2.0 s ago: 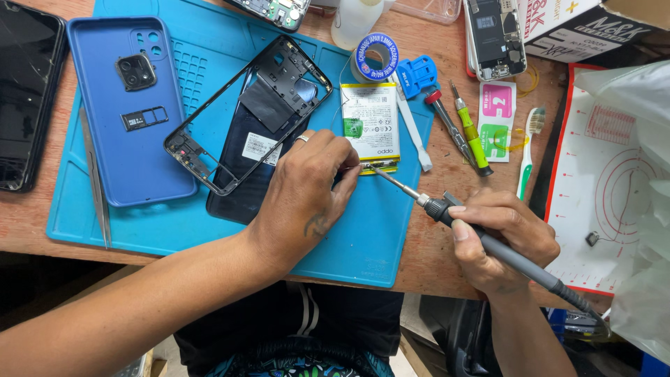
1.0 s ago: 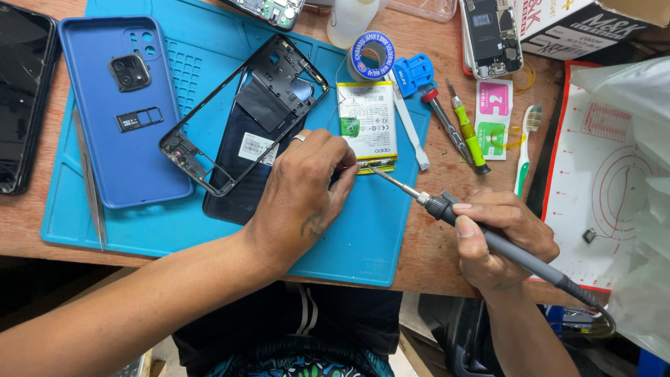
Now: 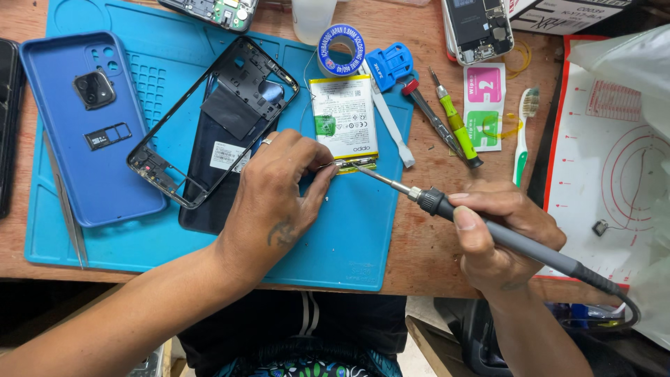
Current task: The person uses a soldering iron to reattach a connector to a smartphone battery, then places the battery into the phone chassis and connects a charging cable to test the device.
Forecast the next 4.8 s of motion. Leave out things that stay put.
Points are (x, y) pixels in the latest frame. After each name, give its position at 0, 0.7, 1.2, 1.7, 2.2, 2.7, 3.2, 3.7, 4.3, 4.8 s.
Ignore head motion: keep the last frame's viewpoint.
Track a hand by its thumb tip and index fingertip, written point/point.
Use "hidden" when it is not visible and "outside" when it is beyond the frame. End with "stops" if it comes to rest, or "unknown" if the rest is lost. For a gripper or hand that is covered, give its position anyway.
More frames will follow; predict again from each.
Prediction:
grey soldering iron: (494, 231) (488, 223) (487, 225) (483, 224) (483, 223) (483, 223) (489, 224) (488, 223) (482, 224) (482, 223)

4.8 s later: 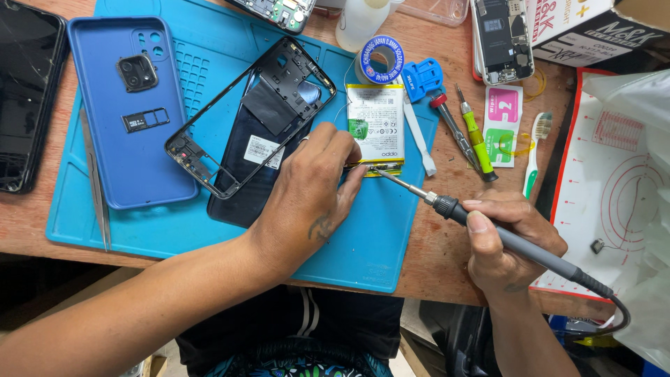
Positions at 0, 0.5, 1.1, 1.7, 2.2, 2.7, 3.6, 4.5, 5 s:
grey soldering iron: (500, 235) (503, 235) (503, 234) (522, 232) (593, 257) (545, 168) (511, 209) (498, 225) (496, 226)
right hand: (480, 214)/(476, 208) (482, 213)/(477, 208) (482, 212)/(477, 207) (504, 214)/(499, 212) (609, 270)/(605, 241) (514, 172)/(506, 154) (468, 191)/(478, 186) (457, 198)/(474, 204) (455, 199)/(473, 204)

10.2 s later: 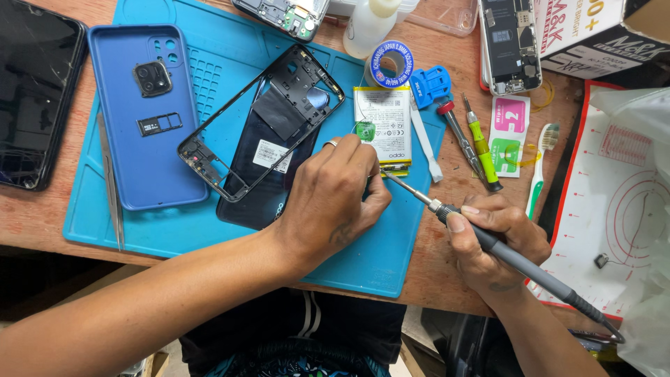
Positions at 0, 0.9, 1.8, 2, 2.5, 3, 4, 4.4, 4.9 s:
grey soldering iron: (495, 247) (503, 246) (499, 245) (498, 244) (500, 244) (501, 245) (562, 245) (602, 293) (521, 239)
left hand: (376, 177)/(366, 175) (371, 170)/(366, 148) (371, 172)/(366, 151) (371, 170)/(365, 151) (370, 171)/(365, 150) (369, 171)/(366, 150) (367, 173)/(361, 156) (353, 160)/(342, 158) (310, 178)/(309, 169)
right hand: (454, 213)/(474, 214) (465, 213)/(483, 214) (461, 212)/(478, 212) (461, 212)/(478, 212) (461, 212)/(478, 212) (463, 213)/(480, 213) (531, 218)/(553, 216) (555, 253)/(567, 254) (504, 216)/(503, 226)

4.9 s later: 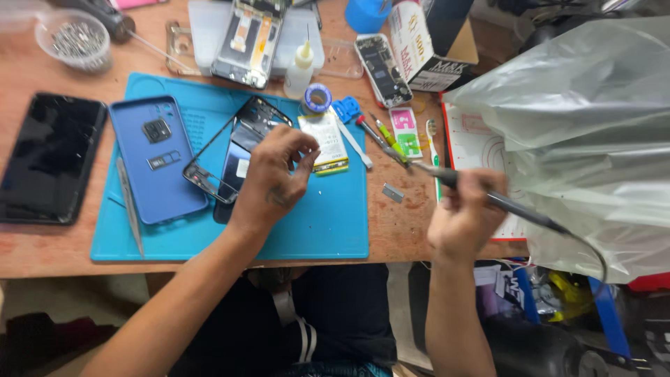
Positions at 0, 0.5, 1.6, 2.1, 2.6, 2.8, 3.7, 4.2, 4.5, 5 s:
grey soldering iron: (490, 197) (446, 213) (465, 75) hidden hidden hidden hidden hidden hidden hidden
white and yellow Oppo phone battery: (325, 141) (325, 141) (325, 141) (325, 141) (325, 141) (325, 141) (325, 141) (394, 154) (397, 143) (436, 167)
left hand: (315, 153)/(314, 145) (289, 194)/(283, 192) (143, 321)/(146, 330) unknown
right hand: (475, 178)/(475, 189) (439, 197)/(439, 204) (468, 64)/(462, 64) (358, 50)/(362, 53) (394, 60)/(398, 55) (447, 70)/(452, 66) outside (398, 176)/(403, 138) (398, 170)/(407, 113) (454, 166)/(460, 155)

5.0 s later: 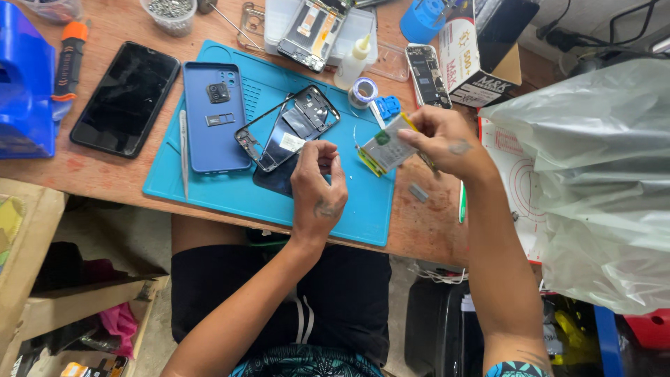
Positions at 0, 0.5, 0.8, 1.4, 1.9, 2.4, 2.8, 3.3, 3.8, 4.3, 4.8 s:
white and yellow Oppo phone battery: (390, 146) (443, 189) (446, 215) (441, 222) (436, 220) (430, 218) (424, 214) (410, 212) (387, 207) (371, 200) (374, 202)
left hand: (339, 158)/(336, 147) (380, 183)/(386, 178) (391, 217)/(399, 216) (391, 223)/(397, 224) (393, 227)/(395, 227) (392, 226)/(393, 231) (372, 217)/(385, 217) (373, 208)/(378, 211) (366, 192)/(364, 194) (369, 178)/(370, 171) (358, 177)/(372, 156)
right hand: (400, 138)/(405, 133) (462, 191)/(465, 185) (468, 221)/(473, 217) (466, 231)/(476, 230) (464, 228)/(472, 226) (459, 220)/(460, 218) (451, 218)/(453, 212) (435, 218)/(441, 211) (394, 225)/(404, 205) (381, 180)/(380, 172) (390, 182)/(390, 177)

